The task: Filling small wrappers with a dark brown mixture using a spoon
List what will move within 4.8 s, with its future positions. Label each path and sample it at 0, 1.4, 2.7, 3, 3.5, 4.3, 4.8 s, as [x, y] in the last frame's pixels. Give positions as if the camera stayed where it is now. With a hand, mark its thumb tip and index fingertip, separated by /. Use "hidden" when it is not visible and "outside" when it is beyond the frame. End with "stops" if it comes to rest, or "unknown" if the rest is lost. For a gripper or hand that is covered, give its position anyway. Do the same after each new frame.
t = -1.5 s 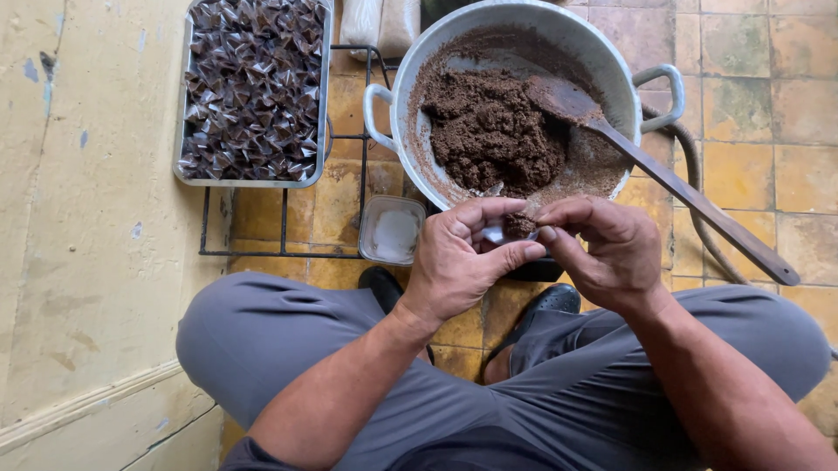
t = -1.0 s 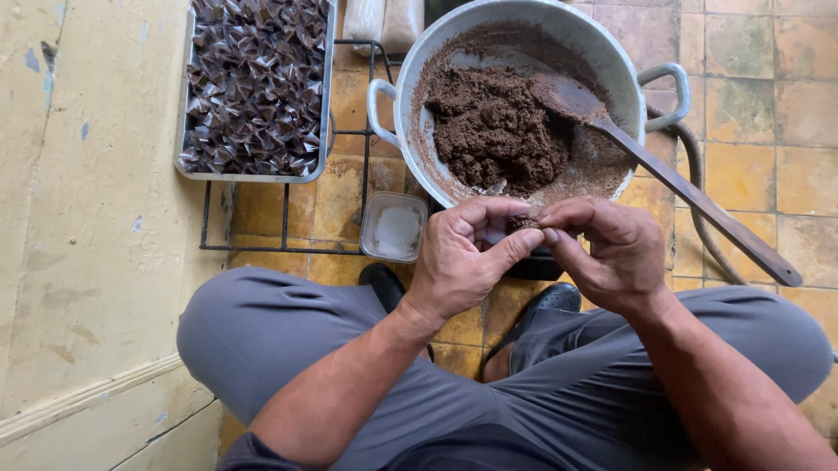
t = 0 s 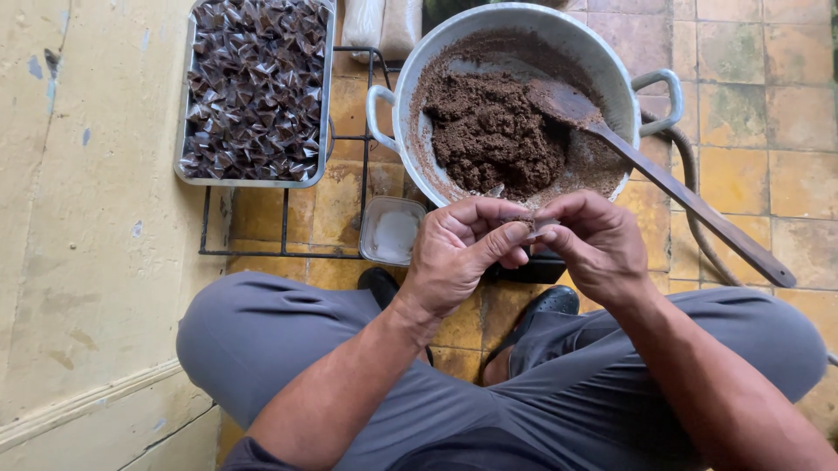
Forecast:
small clear plastic wrapper filled with brown mixture: [526, 229] [520, 243] [514, 230] [508, 227] [507, 229] [517, 219] [521, 222]
left hand: [526, 224]/[526, 209] [540, 255]/[545, 231] [520, 215]/[515, 203] [492, 199]/[512, 202] [508, 220]/[509, 200] [502, 206]/[505, 202] [507, 211]/[509, 206]
right hand: [539, 235]/[539, 220] [536, 237]/[526, 223] [517, 230]/[520, 208] [516, 227]/[515, 207] [523, 226]/[518, 209] [544, 221]/[528, 207] [531, 231]/[533, 205]

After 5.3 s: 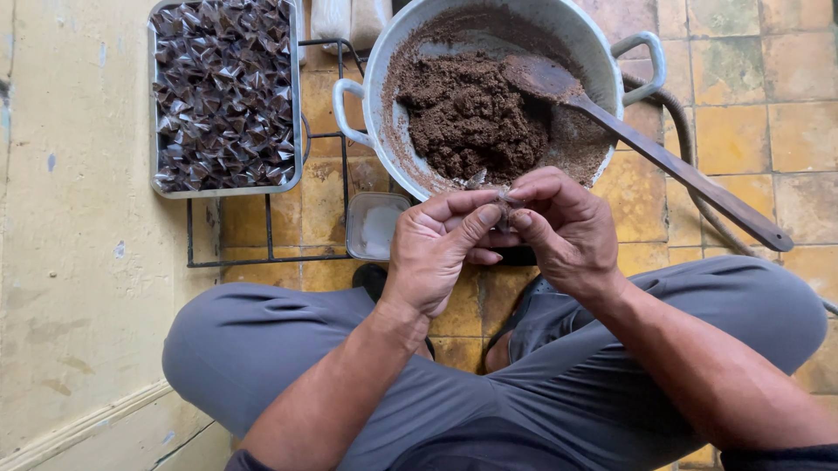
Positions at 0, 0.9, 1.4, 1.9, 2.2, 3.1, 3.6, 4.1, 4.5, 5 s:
small clear plastic wrapper filled with brown mixture: [507, 213] [509, 209] [514, 208] [521, 212] [522, 217] [527, 218] [526, 219] stops
left hand: [496, 208]/[498, 196] [492, 209]/[493, 192] [498, 209]/[496, 190] [509, 216]/[505, 195] [512, 217]/[511, 200] [518, 224]/[516, 204] [518, 222]/[517, 206] [517, 218]/[516, 207] [506, 211]/[507, 200] [511, 215]/[511, 207]
right hand: [519, 209]/[516, 195] [511, 219]/[508, 187] [516, 219]/[513, 191] [525, 218]/[527, 192] [523, 225]/[533, 198] [529, 221]/[535, 202] [531, 221]/[537, 206] [534, 219]/[535, 206] [533, 221]/[528, 199] [532, 216]/[530, 201]

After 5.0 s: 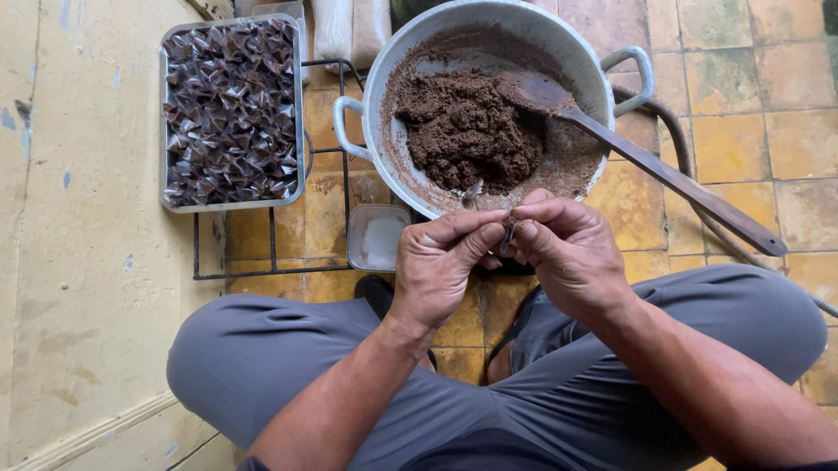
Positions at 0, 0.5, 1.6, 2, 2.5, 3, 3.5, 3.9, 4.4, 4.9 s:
small clear plastic wrapper filled with brown mixture: [509, 232] [509, 227] [502, 214] [511, 222] [507, 222] [509, 229] stops
left hand: [499, 224]/[500, 216] [500, 224]/[501, 215] [505, 233]/[491, 215] [503, 229]/[498, 208] [500, 226]/[500, 208] [511, 240]/[504, 217] [508, 241]/[501, 221] stops
right hand: [521, 225]/[518, 210] [518, 226]/[518, 212] [531, 216]/[523, 211] [529, 222]/[543, 185] [520, 227]/[518, 208] [519, 230]/[516, 211] stops

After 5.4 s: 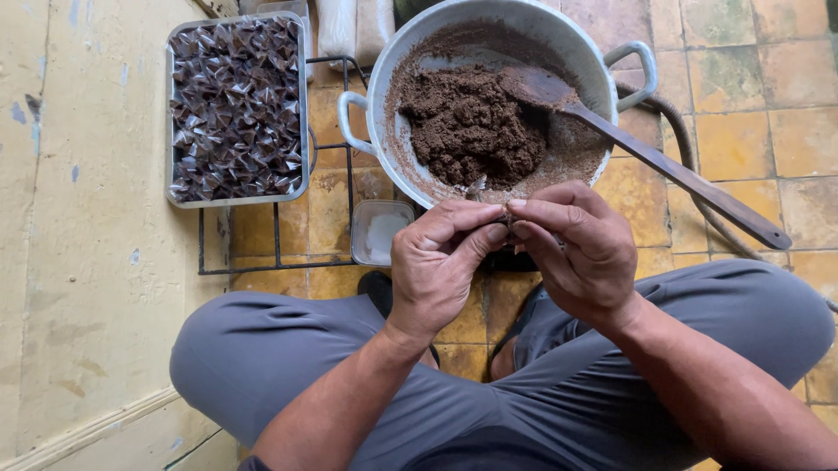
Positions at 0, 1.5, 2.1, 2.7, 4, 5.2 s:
left hand: [505, 228]/[502, 209] [508, 225]/[504, 213] [484, 210]/[485, 202] [496, 220]/[491, 206] [511, 234]/[504, 223] [497, 221]/[492, 210]
right hand: [521, 219]/[511, 203] [516, 224]/[514, 212] [528, 222]/[519, 190] [519, 231]/[516, 209] [521, 233]/[521, 220] [540, 216]/[518, 196]

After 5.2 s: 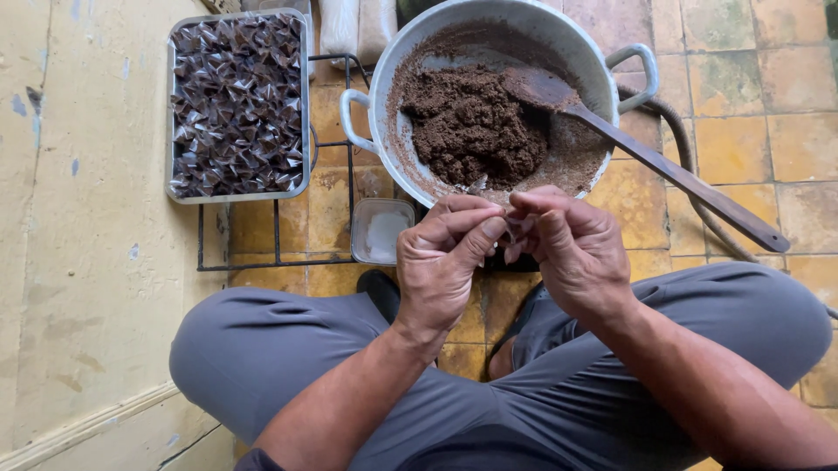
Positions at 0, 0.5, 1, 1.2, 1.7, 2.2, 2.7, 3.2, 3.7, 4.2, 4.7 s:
left hand: [499, 221]/[494, 210] [493, 219]/[490, 207] [508, 230]/[484, 194] [532, 246]/[495, 210] [504, 226]/[498, 206] [499, 225]/[496, 208] [510, 232]/[507, 218] [512, 233]/[510, 219] [511, 236]/[509, 222] [510, 236]/[508, 222] [512, 243]/[508, 229]
right hand: [542, 217]/[520, 196] [519, 226]/[518, 215] [523, 222]/[525, 209] [530, 217]/[530, 207] [532, 231]/[539, 204] [519, 234]/[522, 207] [527, 231]/[528, 215] [529, 230]/[527, 215] [524, 240]/[528, 211] [530, 235]/[542, 199] [525, 239]/[524, 223]

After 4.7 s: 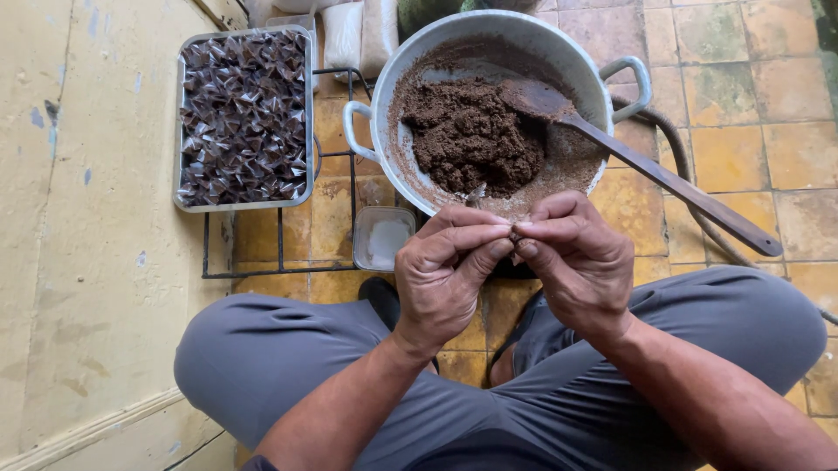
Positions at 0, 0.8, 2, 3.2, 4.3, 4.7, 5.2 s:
left hand: [508, 244]/[504, 231] [505, 242]/[502, 231] [505, 241]/[499, 231] [508, 242]/[478, 193] [509, 245]/[476, 202] stops

